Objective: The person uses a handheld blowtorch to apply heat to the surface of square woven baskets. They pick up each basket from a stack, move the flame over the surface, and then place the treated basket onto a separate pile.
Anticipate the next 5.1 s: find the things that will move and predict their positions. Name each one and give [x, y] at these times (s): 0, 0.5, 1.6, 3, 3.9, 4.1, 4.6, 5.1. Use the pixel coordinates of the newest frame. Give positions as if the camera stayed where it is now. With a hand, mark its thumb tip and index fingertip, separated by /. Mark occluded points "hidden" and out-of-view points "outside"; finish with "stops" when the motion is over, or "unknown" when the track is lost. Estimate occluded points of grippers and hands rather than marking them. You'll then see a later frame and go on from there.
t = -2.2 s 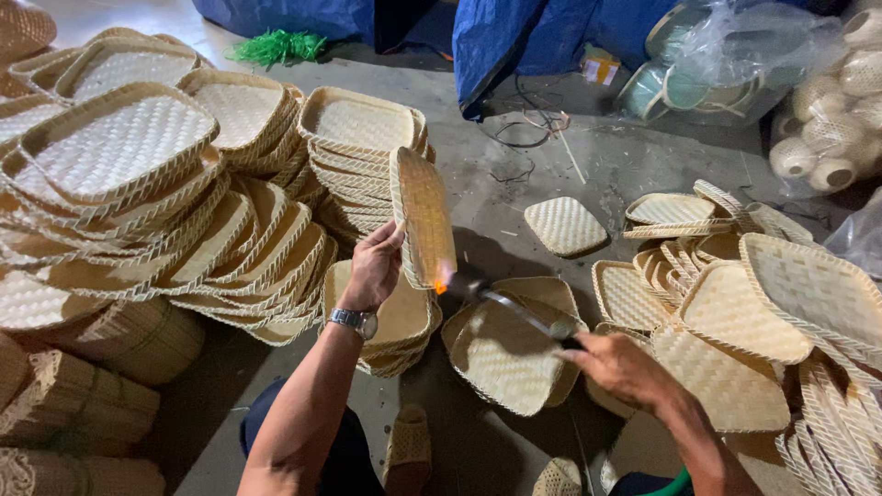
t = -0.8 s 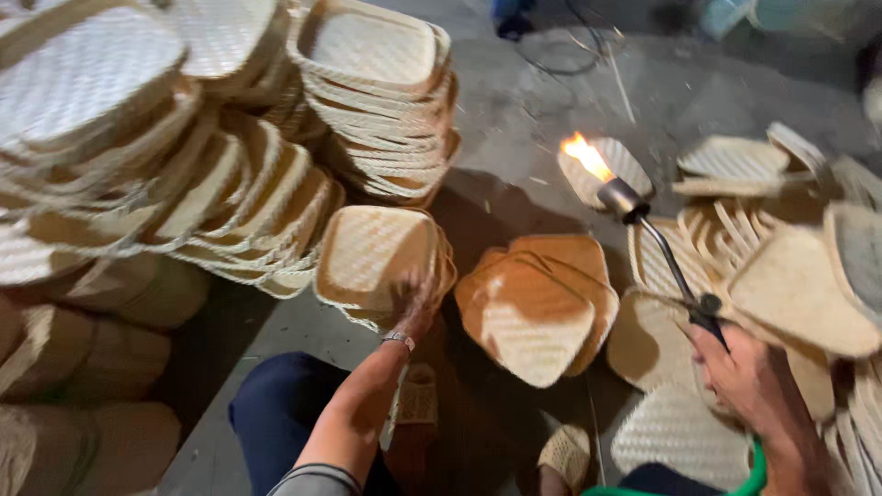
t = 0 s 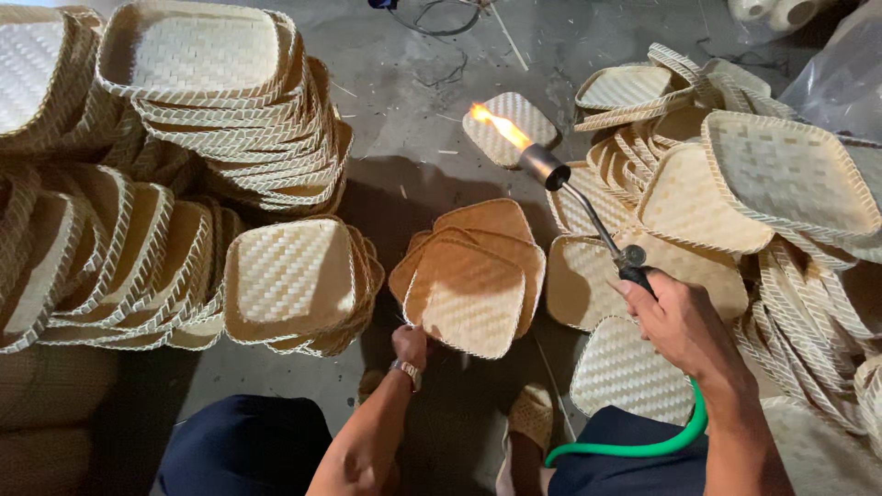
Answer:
blowtorch with green hose: [593, 218] [552, 245] [566, 238] [510, 209] [617, 167] [643, 157] [592, 191] [503, 249]
square woven basket: [466, 296] [463, 275] [433, 220] [447, 213] [499, 200] [519, 210] [507, 308] [458, 258]
left hand: [423, 316]/[425, 322] [404, 282]/[398, 296] [368, 239]/[379, 238] [383, 246]/[392, 254] [456, 282]/[465, 274] [445, 275]/[427, 266] [432, 251]/[438, 236] [390, 245]/[401, 244]
right hand: [623, 285]/[636, 308] [579, 288]/[590, 303] [597, 283]/[610, 306] [544, 262]/[546, 271] [576, 249]/[595, 255] [603, 253]/[620, 255] [604, 290]/[628, 289] [557, 298]/[560, 300]

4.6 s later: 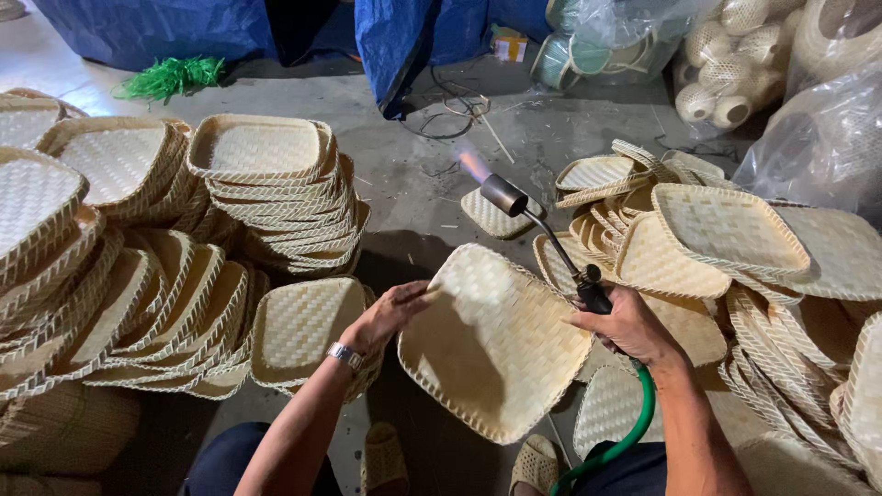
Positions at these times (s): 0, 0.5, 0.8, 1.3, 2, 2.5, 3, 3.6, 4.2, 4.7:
blowtorch with green hose: [551, 238] [489, 291] [481, 306] [476, 306] [503, 280] [506, 271] [508, 256] [465, 280] [512, 282] [540, 253]
square woven basket: [495, 343] [452, 304] [429, 281] [368, 230] [379, 238] [392, 249] [411, 267] [436, 283] [425, 281] [451, 339]
left hand: [430, 296]/[434, 286] [394, 293]/[403, 294] [375, 284]/[384, 283] [326, 269]/[332, 262] [326, 269]/[333, 265] [336, 271]/[346, 267] [354, 279]/[363, 273] [386, 290]/[361, 260] [379, 293]/[370, 257] [418, 337]/[420, 319]
right hand: [569, 316]/[589, 315] [535, 330]/[539, 335] [521, 338]/[524, 337] [513, 352]/[527, 348] [533, 328]/[553, 331] [534, 314]/[546, 313] [530, 302]/[534, 301] [507, 324]/[507, 322] [530, 322]/[540, 320] [565, 302]/[576, 319]

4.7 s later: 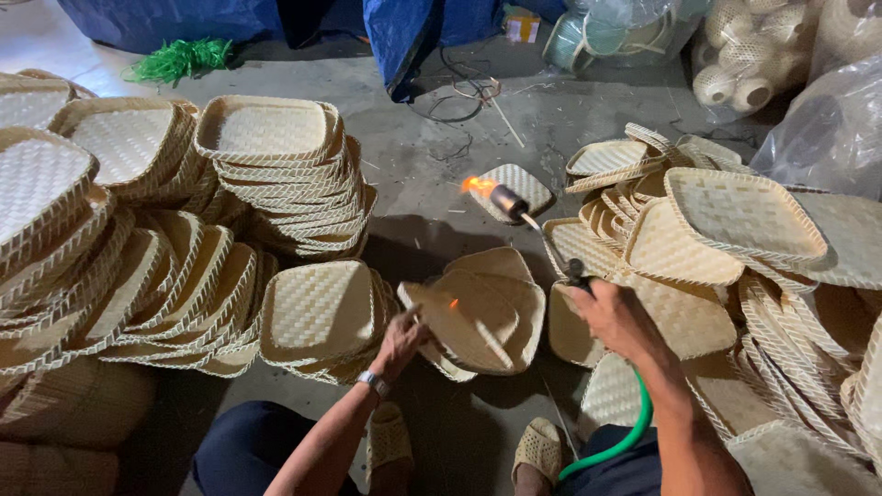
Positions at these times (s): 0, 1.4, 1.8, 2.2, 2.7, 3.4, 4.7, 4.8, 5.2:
blowtorch with green hose: [547, 242] [494, 272] [490, 283] [482, 310] [502, 296] [519, 265] [509, 222] [486, 211] [435, 239]
square woven basket: [456, 328] [435, 268] [428, 252] [395, 225] [380, 214] [370, 221] [366, 234] stops
left hand: [424, 325]/[426, 308] [388, 272]/[398, 282] [385, 267]/[395, 275] [348, 246]/[362, 234] [322, 242]/[335, 223] [294, 235]/[311, 223] [291, 240]/[307, 234] [296, 241]/[312, 236] [312, 241]/[325, 240]
right hand: [572, 291]/[583, 309] [540, 321]/[534, 328] [530, 328]/[525, 328] [527, 348]/[527, 338] [550, 336]/[555, 343] [563, 306]/[554, 311] [548, 267]/[563, 286] [534, 258]/[533, 268] [487, 282]/[487, 284]

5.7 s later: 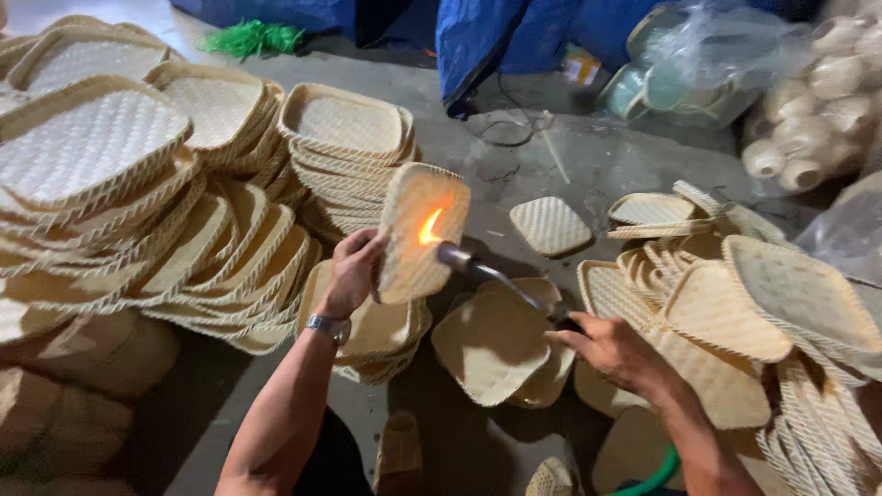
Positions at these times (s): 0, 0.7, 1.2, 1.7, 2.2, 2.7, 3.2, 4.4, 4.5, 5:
blowtorch with green hose: [511, 288] [609, 282] [663, 270] [655, 285] [613, 305] [615, 294] [586, 285] [619, 296] [619, 296] [610, 315]
square woven basket: [422, 233] [365, 300] [358, 298] stops
square woven basket: [491, 346] [491, 346] [502, 339] [494, 336] [502, 289] [511, 296] [506, 297] [500, 270] [499, 261] [488, 232]
left hand: [380, 233]/[385, 237] [382, 355]/[377, 330] [473, 369]/[462, 364] [481, 367]/[477, 369] [462, 326]/[461, 330] [456, 311]/[454, 310] [449, 305]/[444, 307] [441, 293]/[440, 293] [440, 294]/[445, 292] [445, 280]/[446, 280]
right hand: [564, 331]/[567, 326] [642, 338]/[658, 360] [680, 330]/[681, 350] [675, 340]/[681, 364] [634, 346]/[649, 375] [633, 333]/[646, 360] [619, 329]/[630, 355] [648, 340]/[655, 362] [648, 341]/[656, 364] [631, 354]/[644, 378]

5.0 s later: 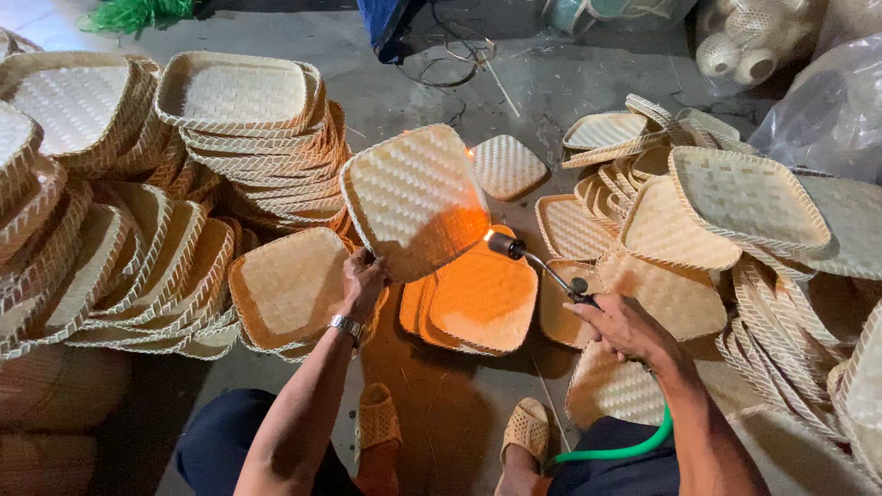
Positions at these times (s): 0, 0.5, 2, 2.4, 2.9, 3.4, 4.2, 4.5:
blowtorch with green hose: [550, 270] [532, 222] [538, 222] [583, 150] [479, 206] [451, 215] [485, 243] [491, 223]
square woven basket: [415, 201] [427, 215] [490, 325] [455, 285] [422, 226] [384, 192] [351, 180] [355, 187]
left hand: [383, 258]/[385, 257] [410, 278]/[409, 277] [452, 282]/[461, 254] [410, 262]/[405, 268] [346, 215]/[359, 225] [311, 207]/[324, 208] [279, 207]/[289, 201] [282, 207]/[294, 201]
right hand: [572, 307]/[590, 328] [552, 273]/[564, 297] [529, 288]/[536, 255] [514, 259]/[512, 240] [524, 258]/[514, 246] [500, 279]/[484, 269] [521, 287]/[542, 294] [526, 276]/[543, 285]

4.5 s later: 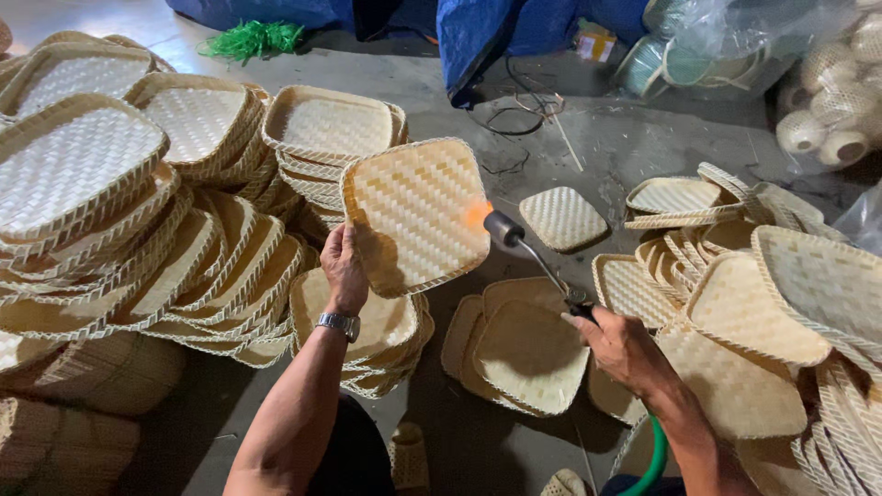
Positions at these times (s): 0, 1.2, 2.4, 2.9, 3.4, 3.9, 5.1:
blowtorch with green hose: [543, 266] [519, 244] [589, 260] [535, 264] [565, 268] [576, 272] [532, 260]
square woven basket: [415, 216] [458, 253] [436, 255] [428, 241] [432, 251] [419, 237] [429, 244]
left hand: [347, 227]/[358, 223] [392, 240]/[401, 238] [413, 257]/[403, 243] [404, 246]/[397, 233] [377, 240]/[381, 234] [344, 232]/[352, 228] [388, 247]/[403, 235]
right hand: [574, 322]/[590, 333] [556, 305]/[549, 300] [617, 317]/[622, 341] [584, 327]/[580, 342] [608, 325]/[608, 350] [620, 333]/[619, 355] [577, 319]/[571, 329]

